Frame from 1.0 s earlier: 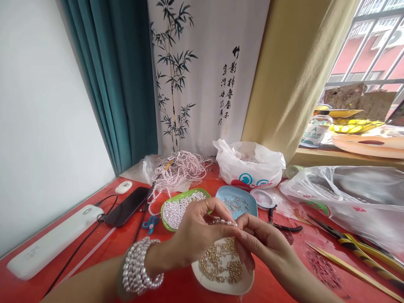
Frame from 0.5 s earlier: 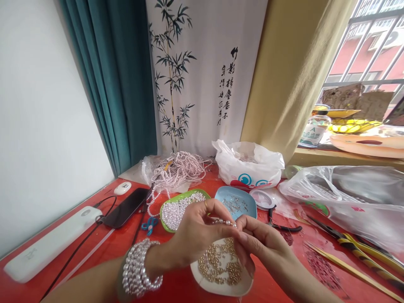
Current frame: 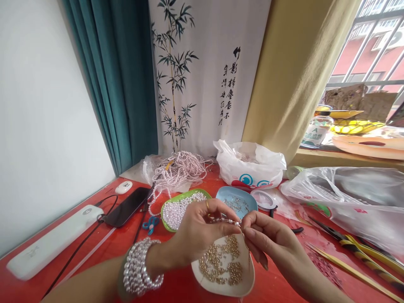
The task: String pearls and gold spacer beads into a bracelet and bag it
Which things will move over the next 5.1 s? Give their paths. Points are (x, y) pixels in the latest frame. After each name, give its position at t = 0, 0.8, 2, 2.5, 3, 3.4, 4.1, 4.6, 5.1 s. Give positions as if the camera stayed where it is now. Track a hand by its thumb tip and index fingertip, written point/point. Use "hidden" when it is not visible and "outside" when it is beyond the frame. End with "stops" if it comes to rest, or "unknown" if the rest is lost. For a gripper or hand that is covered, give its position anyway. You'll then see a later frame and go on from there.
pearl and gold bead bracelet strand: (226, 221) (226, 222) (227, 222) (227, 224) (228, 224) (229, 228) (231, 234) (231, 232) (227, 226)
left hand: (244, 229)/(239, 223) (242, 229)/(232, 223) (244, 228)/(232, 223) (241, 230)/(235, 225) (244, 231)/(231, 224) (243, 234)/(231, 229) (245, 240)/(231, 236) (243, 237)/(233, 236) (240, 228)/(238, 229)
right hand: (241, 225)/(244, 237) (242, 229)/(246, 241) (238, 227)/(241, 240) (244, 227)/(249, 242) (241, 230)/(243, 243) (242, 230)/(244, 244) (242, 233)/(242, 246) (249, 234)/(245, 243) (255, 228)/(249, 235)

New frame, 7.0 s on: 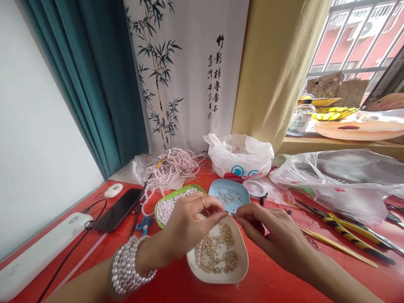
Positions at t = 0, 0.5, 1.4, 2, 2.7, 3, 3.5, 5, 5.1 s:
left hand: (226, 213)/(225, 213) (226, 213)/(226, 214) (225, 213)/(228, 216) (226, 215)/(224, 212) (224, 209)/(225, 211) (220, 212)/(226, 214) (219, 218)/(226, 217) stops
right hand: (242, 218)/(239, 225) (242, 217)/(239, 225) (244, 218)/(240, 226) (233, 213)/(232, 217) (231, 211)/(235, 222) (231, 214)/(234, 224) (231, 215)/(235, 226) (236, 212)/(232, 217) (235, 213)/(231, 219)

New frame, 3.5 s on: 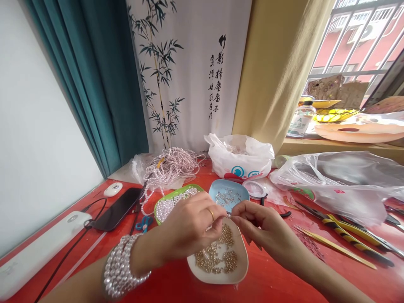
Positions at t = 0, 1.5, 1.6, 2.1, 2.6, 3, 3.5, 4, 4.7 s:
pearl and gold bead bracelet strand: (222, 219) (225, 217) (226, 218) (229, 222) (230, 225) (224, 230) (222, 233) (216, 236) (218, 240)
left hand: (219, 218)/(226, 217) (220, 214)/(221, 216) (221, 216)/(222, 217) (214, 216)/(219, 219) (235, 230)/(229, 221) (234, 219)/(231, 217) (228, 214)/(232, 203) (228, 208)/(234, 216) (233, 218)/(230, 225)
right hand: (232, 216)/(235, 226) (236, 213)/(233, 217) (235, 214)/(232, 220) (259, 202)/(262, 209) (253, 203)/(256, 210) (241, 203)/(242, 212) (245, 206)/(248, 214) (239, 208)/(243, 216) (237, 212)/(241, 218)

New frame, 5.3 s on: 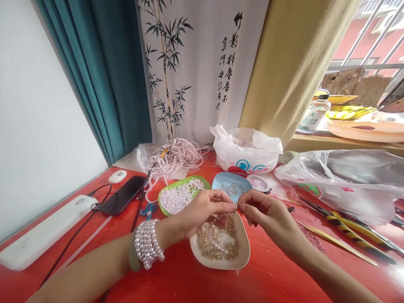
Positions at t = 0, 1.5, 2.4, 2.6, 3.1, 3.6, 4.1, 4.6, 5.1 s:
pearl and gold bead bracelet strand: (220, 231) (218, 225) (218, 224) (219, 227) (219, 229) (221, 229) (222, 227) (225, 229) (228, 234)
left hand: (240, 208)/(232, 209) (234, 198)/(230, 199) (234, 201)/(232, 199) (237, 205)/(234, 202) (237, 210)/(236, 207) (242, 210)/(239, 206) (240, 204)/(237, 202) (243, 213)/(241, 208) (246, 224)/(246, 224)
right hand: (240, 205)/(241, 213) (229, 210)/(230, 221) (231, 226)/(227, 234) (231, 229)/(226, 241) (229, 235)/(228, 253) (233, 240)/(234, 255) (239, 218)/(231, 214) (249, 202)/(253, 214) (246, 205)/(249, 219)

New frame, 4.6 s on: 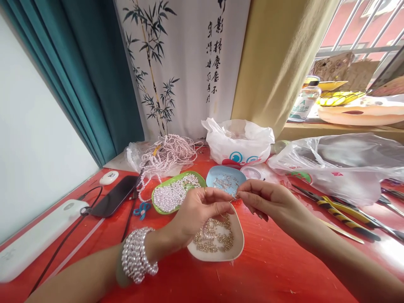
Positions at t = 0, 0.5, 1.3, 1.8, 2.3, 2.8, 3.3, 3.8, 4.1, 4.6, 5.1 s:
left hand: (234, 205)/(232, 200) (238, 215)/(237, 215) (230, 206)/(233, 204) (226, 208)/(229, 211) (231, 198)/(234, 205) (233, 200)/(234, 210) (228, 195)/(228, 192) (226, 191)/(232, 194) (228, 195)/(234, 200) (229, 201)/(235, 208) (231, 197)/(238, 207)
right hand: (239, 193)/(243, 205) (236, 196)/(240, 210) (244, 193)/(245, 207) (241, 196)/(242, 209) (237, 199)/(234, 202) (237, 196)/(237, 204) (239, 188)/(241, 204) (223, 206)/(222, 219) (225, 208)/(224, 222) (232, 220)/(225, 230) (232, 224)/(221, 230)

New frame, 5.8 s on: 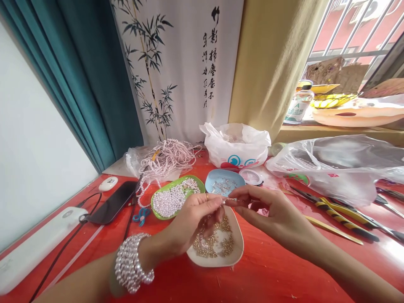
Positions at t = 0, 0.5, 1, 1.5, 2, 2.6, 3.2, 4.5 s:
pearl and gold bead bracelet strand: (218, 221) (220, 229) (220, 229) (217, 229) (214, 230) stops
small black pliers: (263, 198) (263, 198) (263, 198) (263, 198) (263, 198) (266, 201) (286, 187) (254, 225)
left hand: (224, 198)/(232, 215) (230, 205)/(235, 217) (232, 210)/(235, 214) (230, 206)/(237, 211) (229, 202)/(232, 207) (229, 203)/(233, 207) (230, 205)/(232, 208) (226, 203)/(233, 202)
right hand: (235, 205)/(228, 202) (243, 198)/(235, 197) (244, 198)/(236, 198) (261, 176)/(253, 175) (280, 204)/(255, 189) (279, 209)/(255, 191) (283, 189)/(277, 189) (251, 243)/(251, 243)

